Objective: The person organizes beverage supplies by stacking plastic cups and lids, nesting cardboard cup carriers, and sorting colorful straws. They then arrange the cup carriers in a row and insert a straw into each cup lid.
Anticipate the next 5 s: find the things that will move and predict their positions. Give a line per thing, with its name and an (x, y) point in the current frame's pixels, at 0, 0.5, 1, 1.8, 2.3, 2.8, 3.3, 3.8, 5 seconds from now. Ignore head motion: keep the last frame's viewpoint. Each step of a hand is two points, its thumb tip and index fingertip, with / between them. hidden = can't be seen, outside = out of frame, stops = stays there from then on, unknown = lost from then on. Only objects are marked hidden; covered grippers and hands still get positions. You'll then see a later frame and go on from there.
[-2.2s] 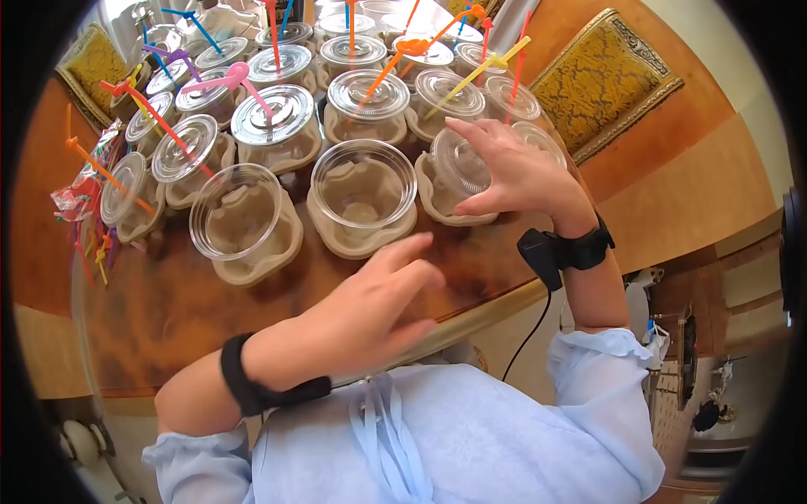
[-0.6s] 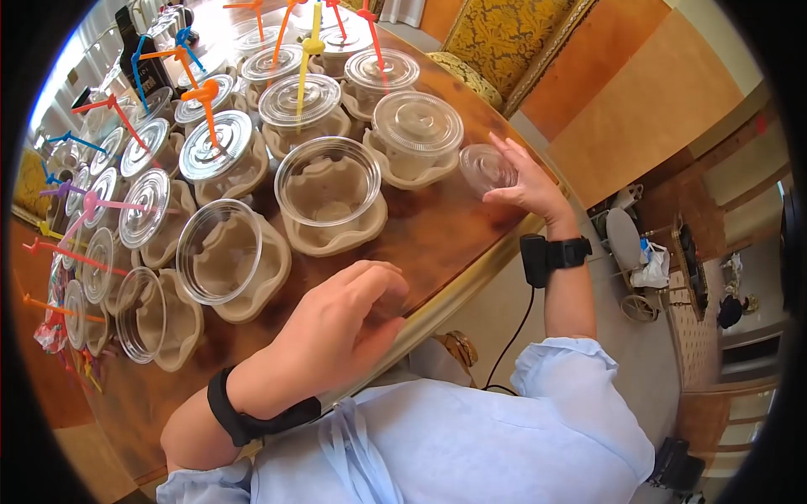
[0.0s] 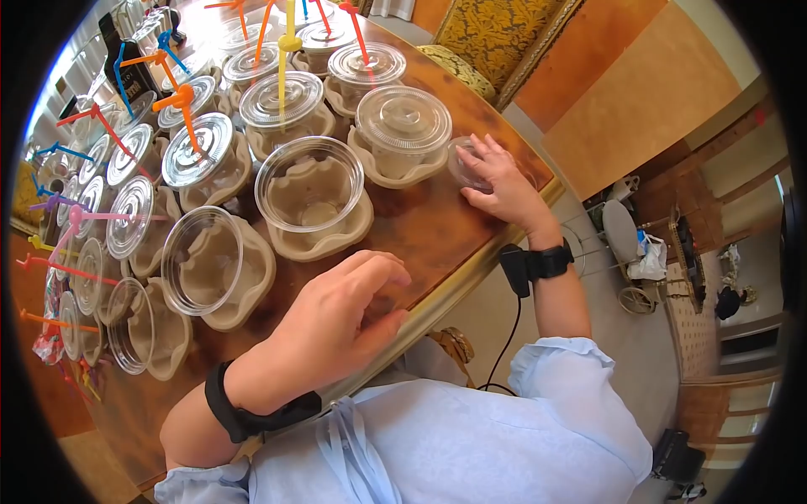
clear plastic lid: (403, 118) (403, 118) (403, 118) (393, 118) (412, 100) (474, 157) (473, 160) stops
clear plastic cup: (400, 144) (400, 144) (400, 144) (400, 144) (400, 144) (400, 144) (400, 144) (400, 144) (334, 105)
left hand: (395, 319)/(400, 287) (412, 309)/(412, 279) (426, 293)/(424, 250) (417, 247)/(421, 208) (418, 247)/(420, 205) (414, 248)/(414, 197) (426, 244)/(421, 194) (427, 247)/(417, 191) (379, 324)/(384, 268)
right hand: (465, 195)/(458, 151) (463, 192)/(467, 150) (462, 188)/(476, 136) (401, 160)/(381, 102) (421, 130)/(407, 83) (468, 191)/(473, 138) (458, 190)/(456, 145) (460, 192)/(471, 133) (401, 152)/(385, 148)

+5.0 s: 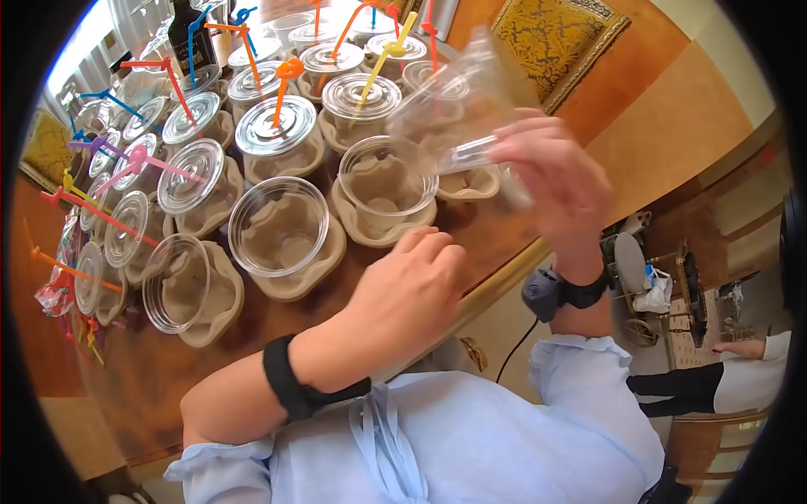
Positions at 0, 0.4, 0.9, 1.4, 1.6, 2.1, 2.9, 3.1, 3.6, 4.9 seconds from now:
clear plastic cup: (454, 111) (386, 176) (282, 162) (198, 188) (163, 254) (166, 270) (504, 107) (495, 109) stops
cardboard cup carrier: (467, 179) (467, 179) (467, 179) (467, 179) (467, 179) (467, 179) (467, 179) (467, 179) (464, 171) (295, 261)
cardboard cup carrier: (203, 296) (203, 296) (203, 296) (203, 296) (203, 296) (203, 296) (203, 296) (203, 296) (203, 296) (220, 290)
left hand: (446, 302)/(458, 253) (402, 300)/(409, 240) (342, 347)/(347, 298) (301, 349)/(296, 299) (274, 363)/(271, 317) (283, 360)/(282, 304) (265, 314)/(268, 298) (265, 318)/(270, 299) (263, 317)/(265, 298) (219, 344)/(164, 273)
right hand: (509, 156)/(504, 150) (406, 213)/(404, 205) (310, 228)/(300, 228) (204, 260)/(196, 268) (187, 305)/(176, 307) (202, 311)/(200, 319) (510, 123)/(510, 116) (497, 126)/(497, 112) (480, 200)/(472, 192) (315, 297)/(303, 292)

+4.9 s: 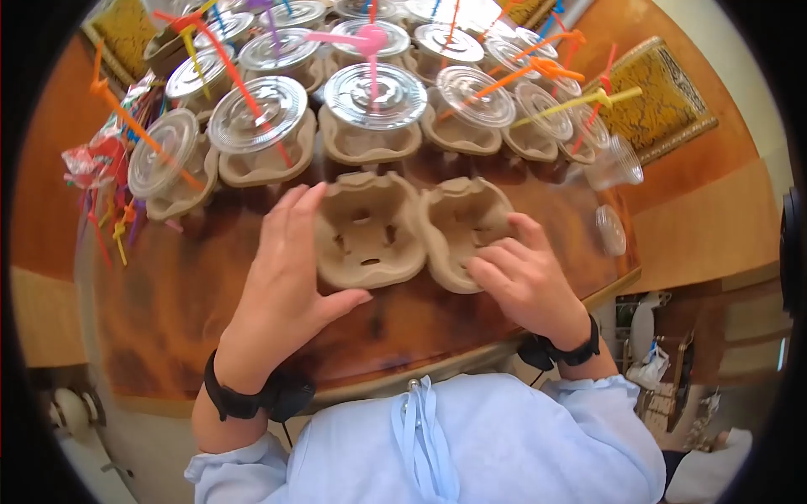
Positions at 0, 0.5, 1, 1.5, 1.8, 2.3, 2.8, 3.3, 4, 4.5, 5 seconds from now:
clear plastic cup: (614, 165) (614, 165) (614, 165) (614, 165) (614, 165) (614, 165) (617, 168) (624, 178) stops
cardboard cup carrier: (469, 232) (474, 217) (469, 230) (432, 254) (546, 226) (580, 237) stops
cardboard cup carrier: (368, 231) (382, 216) (399, 264) hidden hidden hidden hidden hidden hidden hidden hidden
red knotted straw: (600, 94) (600, 94) (600, 94) (600, 94) (600, 94) (600, 94) (600, 94) (600, 94) (605, 97) (638, 86) (619, 98)
left hand: (353, 293)/(326, 185) (382, 289)/(386, 240) (412, 316)/(384, 198) (396, 305)/(383, 208) (375, 274)/(381, 230) (432, 268)/(434, 244) (524, 256)/(527, 232) (524, 261)/(526, 238) (579, 194)/(599, 165) (581, 176)/(591, 142) (562, 168)/(574, 127)
right hand: (485, 273)/(483, 266) (482, 273)/(471, 260) (473, 292)/(455, 261) (431, 320)/(423, 285) (562, 269)/(564, 263) (627, 235)/(643, 210) (626, 186)/(629, 184) (631, 193)/(630, 188) (599, 111)/(600, 106) (620, 82)/(611, 85) (590, 109)/(579, 104)

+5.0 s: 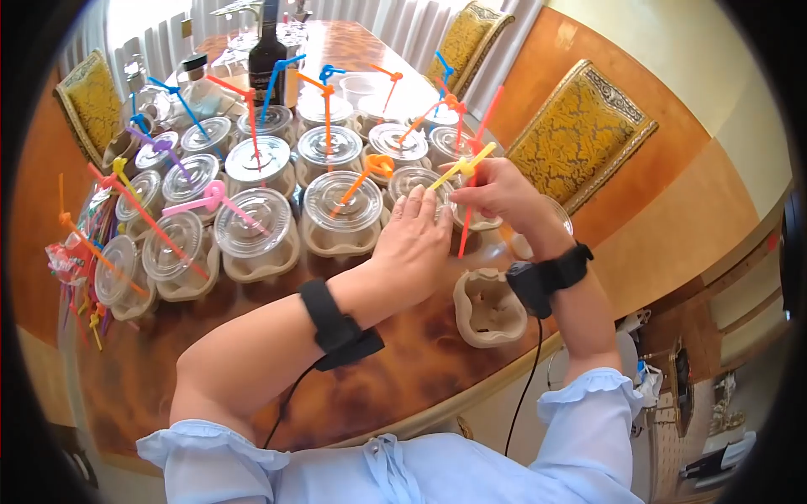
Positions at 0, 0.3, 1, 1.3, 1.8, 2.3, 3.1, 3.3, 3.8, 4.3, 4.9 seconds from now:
red knotted straw: (477, 164) (581, 104) (407, 142) (340, 196) hidden hidden hidden hidden hidden hidden hidden
yellow knotted straw: (456, 170) (554, 121) (428, 195) (371, 227) hidden hidden hidden hidden (40, 173) hidden hidden
orange knotted straw: (366, 175) (366, 175) (388, 118) (343, 168) hidden hidden hidden hidden hidden hidden hidden
pink knotted straw: (217, 195) (217, 195) (217, 195) (217, 195) (197, 160) hidden hidden hidden hidden hidden hidden
red knotted straw: (141, 212) (141, 212) (141, 212) (141, 212) (141, 212) (140, 207) (97, 227) hidden hidden hidden hidden
orange knotted straw: (91, 247) (91, 247) (91, 247) (91, 247) (91, 247) (91, 247) (83, 229) (94, 224) (38, 196) hidden hidden
left hand: (433, 253)/(444, 207) (431, 263)/(439, 220) (353, 279)/(357, 221) (303, 321)/(290, 281) (264, 306)/(245, 248) (201, 316)/(163, 258) (128, 322)/(88, 282) (141, 326)/(102, 282) (43, 341)/(56, 296) (45, 340)/(53, 306) (45, 317)/(53, 302)
right hand: (451, 186)/(445, 181) (550, 80)/(530, 86) (376, 101)/(367, 104) (287, 161)/(294, 147) (191, 119)/(192, 127) (134, 225)/(144, 213) (64, 243)/(74, 224) (74, 249)/(81, 243) unknown

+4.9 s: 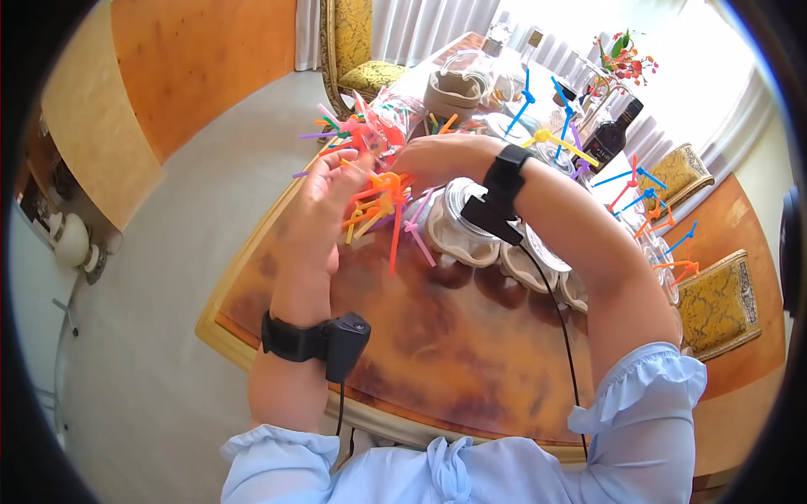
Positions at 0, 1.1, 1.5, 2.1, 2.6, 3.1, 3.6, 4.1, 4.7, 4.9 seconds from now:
clear plastic lid: (469, 205) (469, 205) (465, 204) (470, 222) (571, 216) (537, 237) (541, 241) (538, 244) (545, 243) (547, 240)
left hand: (356, 157)/(352, 152) (410, 249)/(392, 214) (428, 263)/(430, 215) (473, 259)/(449, 196) (477, 264)/(438, 182) (551, 326)/(529, 252) (535, 326)/(523, 257) (524, 333)/(531, 263) (524, 339)/(525, 266) (527, 342)/(526, 265)
right hand: (415, 198)/(398, 184) (484, 241)/(476, 180) (484, 251)/(455, 176) (479, 273)/(452, 192) (568, 263)/(572, 179) (544, 278)/(551, 216) (546, 285)/(535, 217) (542, 292)/(524, 229) (549, 289)/(532, 230) (553, 289)/(536, 230)

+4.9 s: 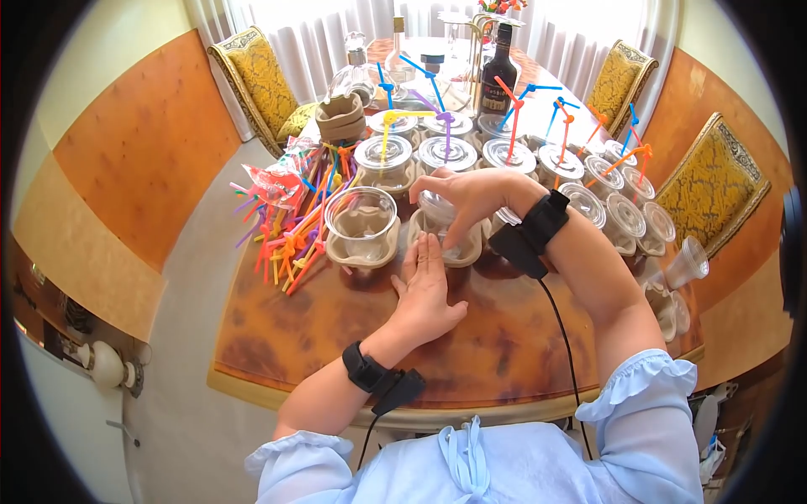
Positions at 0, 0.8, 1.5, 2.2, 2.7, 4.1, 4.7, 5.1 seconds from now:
clear plastic lid: (438, 204) (440, 202) (446, 174) (512, 206) (513, 203) (572, 202) (585, 184) (609, 277)
left hand: (463, 305)/(427, 236) (469, 316)/(429, 238) (466, 317)/(425, 240) (502, 309)/(503, 259) (514, 296)/(505, 233) (568, 311)/(574, 267) (575, 297)/(573, 260) (601, 260)/(601, 254)
right hand: (454, 247)/(418, 200) (464, 236)/(414, 195) (467, 209)/(421, 178) (519, 241)/(497, 183) (525, 239)/(496, 188) (579, 233)/(566, 178) (591, 211)/(574, 168) (612, 306)/(598, 234)

